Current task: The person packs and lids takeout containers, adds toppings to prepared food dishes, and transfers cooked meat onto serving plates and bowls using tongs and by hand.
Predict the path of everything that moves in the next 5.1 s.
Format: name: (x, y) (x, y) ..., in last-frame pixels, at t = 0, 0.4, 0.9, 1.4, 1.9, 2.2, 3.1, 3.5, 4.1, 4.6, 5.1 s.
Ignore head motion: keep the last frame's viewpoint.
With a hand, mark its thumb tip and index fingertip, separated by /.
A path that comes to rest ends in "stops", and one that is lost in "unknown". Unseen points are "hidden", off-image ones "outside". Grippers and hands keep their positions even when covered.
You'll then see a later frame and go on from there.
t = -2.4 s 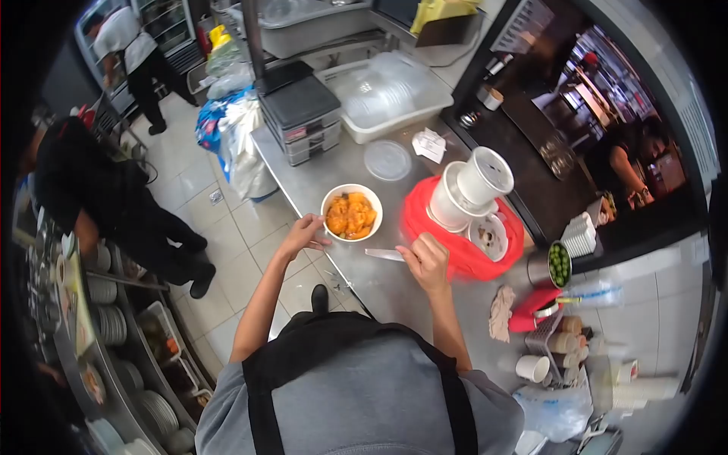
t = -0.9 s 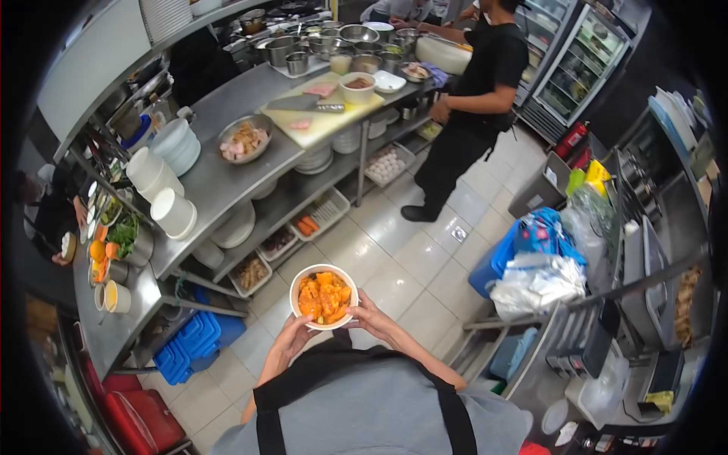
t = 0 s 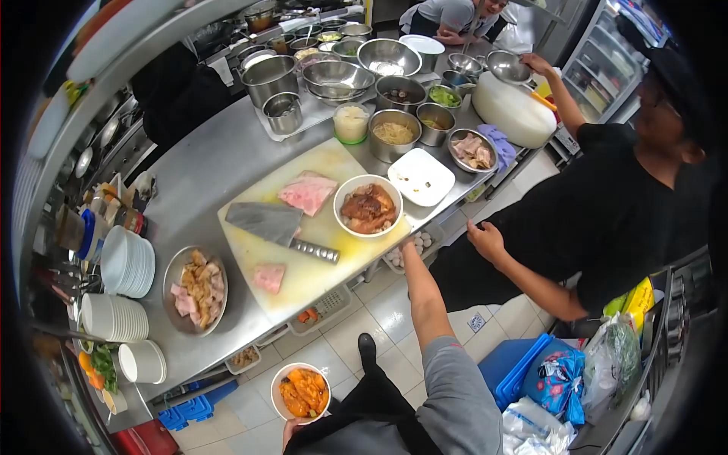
round white paper bowl with orange sauce: (300, 394) (310, 380) (309, 383) (328, 384) (368, 446) outside outside hidden hidden hidden hidden
square white serving dish: hidden hidden hidden (426, 288) outside outside outside outside outside hidden hidden
left hand: (297, 421)/(306, 407) (305, 405)/(319, 396) (302, 409)/(317, 401) (313, 412)/(320, 396) outside/(349, 438) outside outside outside outside unknown
right hand: (404, 224)/(407, 223) (404, 224)/(406, 223) (408, 216)/(410, 215) (428, 313)/(434, 305) outside outside unknown

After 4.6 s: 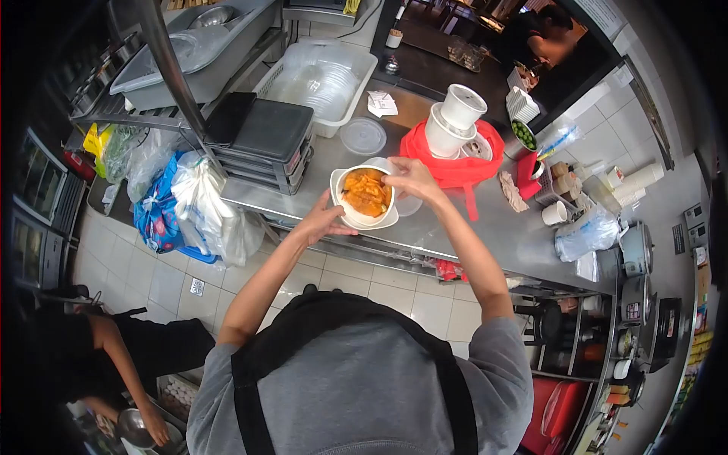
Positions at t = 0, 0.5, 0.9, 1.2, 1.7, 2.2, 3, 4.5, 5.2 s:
round white paper bowl with orange sauce: (367, 191) (360, 194) (355, 191) (352, 181) (352, 168) (348, 167) (349, 162) (355, 158) (362, 156)
square white serving dish: (362, 201) (356, 203) (354, 202) (354, 200) (354, 195) (356, 194) (344, 193) (349, 187) (349, 187)
left hand: (343, 213)/(334, 190) (338, 216)/(331, 191) (334, 214)/(329, 192) (333, 214)/(331, 190) (331, 208)/(330, 184) (331, 204)/(331, 178) (330, 206)/(328, 186) (315, 193)/(309, 159) (329, 191)/(334, 152)
right hand: (386, 180)/(391, 160) (374, 184)/(380, 159) (368, 188)/(370, 156) (366, 192)/(365, 152) (370, 186)/(362, 140) (375, 189)/(359, 142) (366, 183)/(363, 142) (383, 183)/(386, 142) (386, 182)/(392, 138)

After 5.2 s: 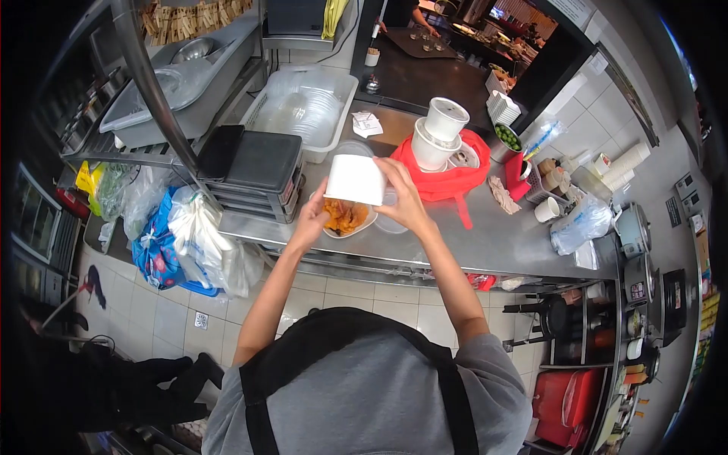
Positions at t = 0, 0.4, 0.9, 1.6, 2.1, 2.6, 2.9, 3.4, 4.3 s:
round white paper bowl with orange sauce: (355, 181) (365, 177) (380, 172) (378, 174) (387, 169) (361, 181) (338, 196) stops
square white serving dish: (346, 214) (346, 214) (346, 214) (346, 214) (345, 208) (325, 247) (317, 263) (389, 271) (580, 294)
left hand: (325, 217)/(326, 179) (316, 211)/(315, 168) (283, 231)/(279, 196) (307, 246)/(310, 224) (340, 235)/(332, 223) (305, 276)/(305, 256) (293, 293)/(295, 271) (346, 290)/(353, 268) (558, 294)/(557, 289)
right hand: (380, 203)/(381, 160) (385, 199)/(393, 158) (400, 184)/(412, 163) (397, 187)/(390, 185) (408, 183)/(398, 182) (383, 186)/(377, 188) (359, 192)/(356, 196) (426, 210)/(423, 212) (596, 286)/(591, 283)

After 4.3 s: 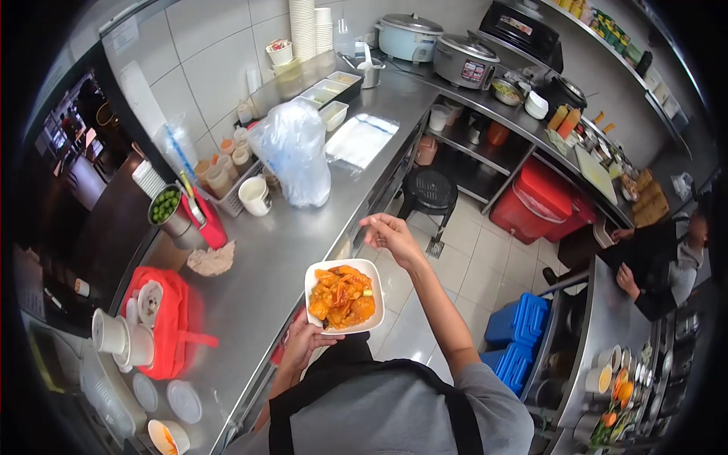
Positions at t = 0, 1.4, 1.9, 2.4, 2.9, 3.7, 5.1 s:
square white serving dish: (344, 296) (337, 123) (335, 124) (328, 120) (325, 121) (330, 124) (344, 226)
small white plastic spoon: hidden (283, 110) (288, 107) (287, 118) (290, 110) (324, 94) hidden
left hand: (321, 328)/(323, 306) (346, 136)/(334, 138) (347, 136)/(334, 137) (340, 129)/(328, 132) (336, 129)/(325, 131) (341, 129)/(331, 131) (378, 233)/(354, 243)
right hand: (373, 220)/(363, 225) (288, 105)/(285, 105) (292, 102)/(292, 103) (288, 112)/(287, 114) (294, 102)/(292, 104) (330, 88)/(328, 88) (335, 79)/(322, 94)

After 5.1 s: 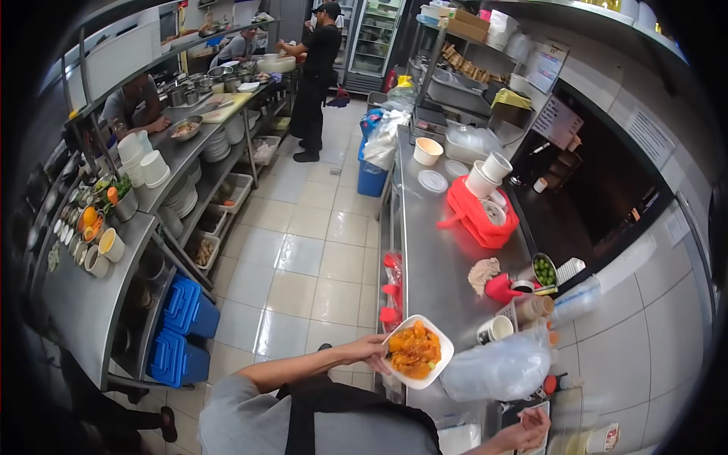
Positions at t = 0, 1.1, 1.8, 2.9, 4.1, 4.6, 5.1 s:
square white serving dish: (416, 351) (464, 310) stops
clear round plastic lid: (432, 181) (432, 181) (432, 181) (458, 167) stops
small white lidded takeout cup: (495, 167) (495, 167) (495, 167) (495, 167) (428, 184) (421, 183) (420, 186)
left hand: (386, 354)/(400, 341) (244, 311)/(240, 312) (399, 174)/(399, 163) (459, 166)/(465, 163) (437, 175)/(436, 181) (428, 174)/(428, 179) (429, 175)/(429, 180)
right hand: (545, 427)/(539, 410) (391, 237)/(396, 237) (498, 215)/(500, 236) (501, 179)/(519, 188) (444, 186)/(441, 185) (441, 177)/(434, 184) (439, 178)/(435, 186)

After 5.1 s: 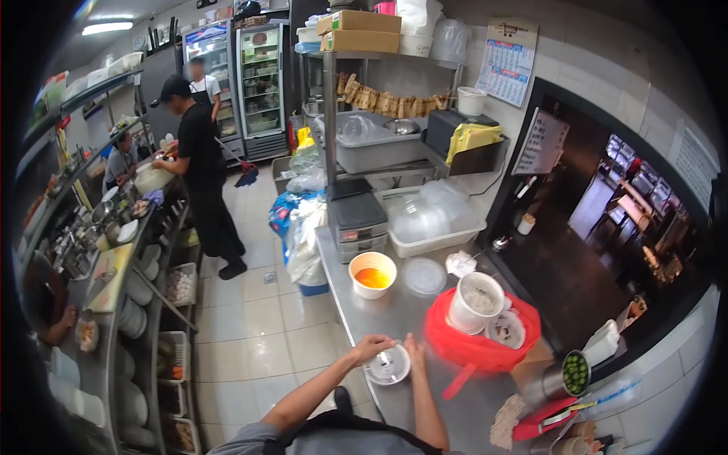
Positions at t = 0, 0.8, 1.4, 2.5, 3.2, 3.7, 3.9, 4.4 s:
small white lidded takeout cup: (388, 364) (393, 353) (396, 354) (395, 353) (402, 352) (410, 355) (408, 360) (370, 387)
left hand: (394, 343)/(396, 347) (391, 331)/(392, 335) (390, 330)/(390, 333) (388, 336)/(391, 336) (387, 339)/(385, 339) (392, 354)/(390, 357) (392, 358)/(387, 361) (353, 395)/(358, 381)
right hand: (410, 335)/(408, 353) (392, 337)/(398, 348) (420, 357)/(416, 355) (416, 342)/(419, 355) (412, 372)/(418, 376) (441, 362)/(443, 361) (416, 375)/(430, 371) (380, 414)/(391, 411)

